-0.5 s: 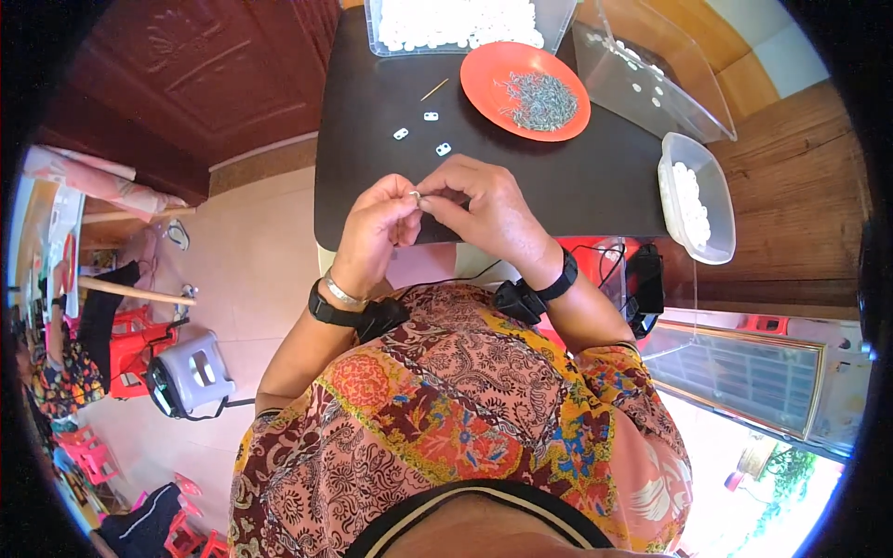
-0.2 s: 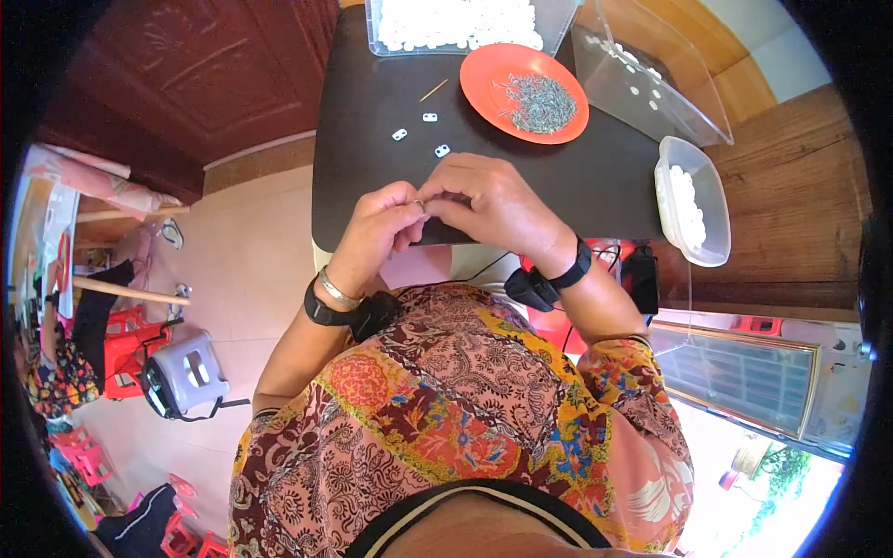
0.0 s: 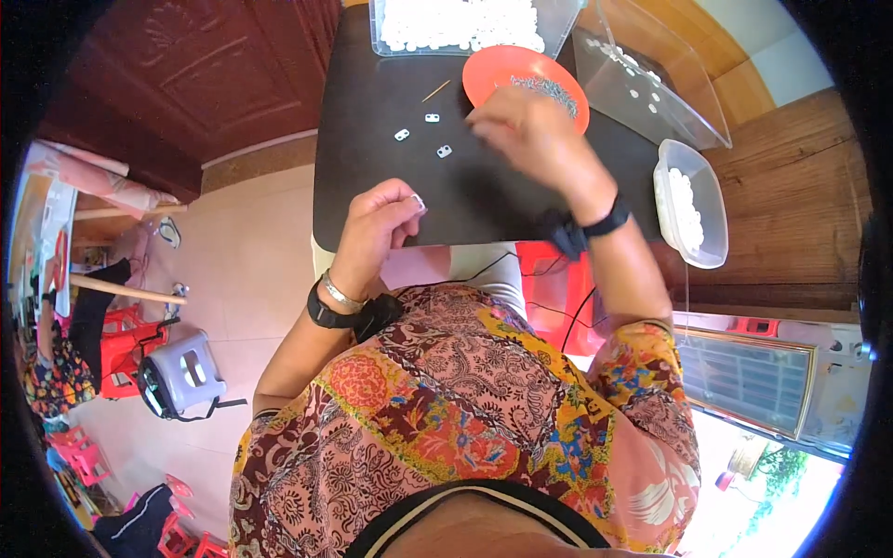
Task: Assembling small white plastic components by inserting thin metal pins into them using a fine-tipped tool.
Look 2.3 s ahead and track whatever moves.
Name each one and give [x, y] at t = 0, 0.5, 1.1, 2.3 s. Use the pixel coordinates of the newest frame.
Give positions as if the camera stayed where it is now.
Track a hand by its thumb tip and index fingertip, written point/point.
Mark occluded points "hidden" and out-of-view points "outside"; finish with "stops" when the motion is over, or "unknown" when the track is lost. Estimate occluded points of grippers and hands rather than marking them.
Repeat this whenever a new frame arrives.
small white plastic component: [419, 202] [386, 198] [392, 193] [420, 204]
left hand: [420, 204]/[422, 216] [382, 194]/[384, 209] [384, 192]/[393, 206] [418, 210]/[416, 221]
right hand: [487, 135]/[485, 125] [509, 106]/[510, 105] [526, 88]/[524, 84] [436, 195]/[437, 199]

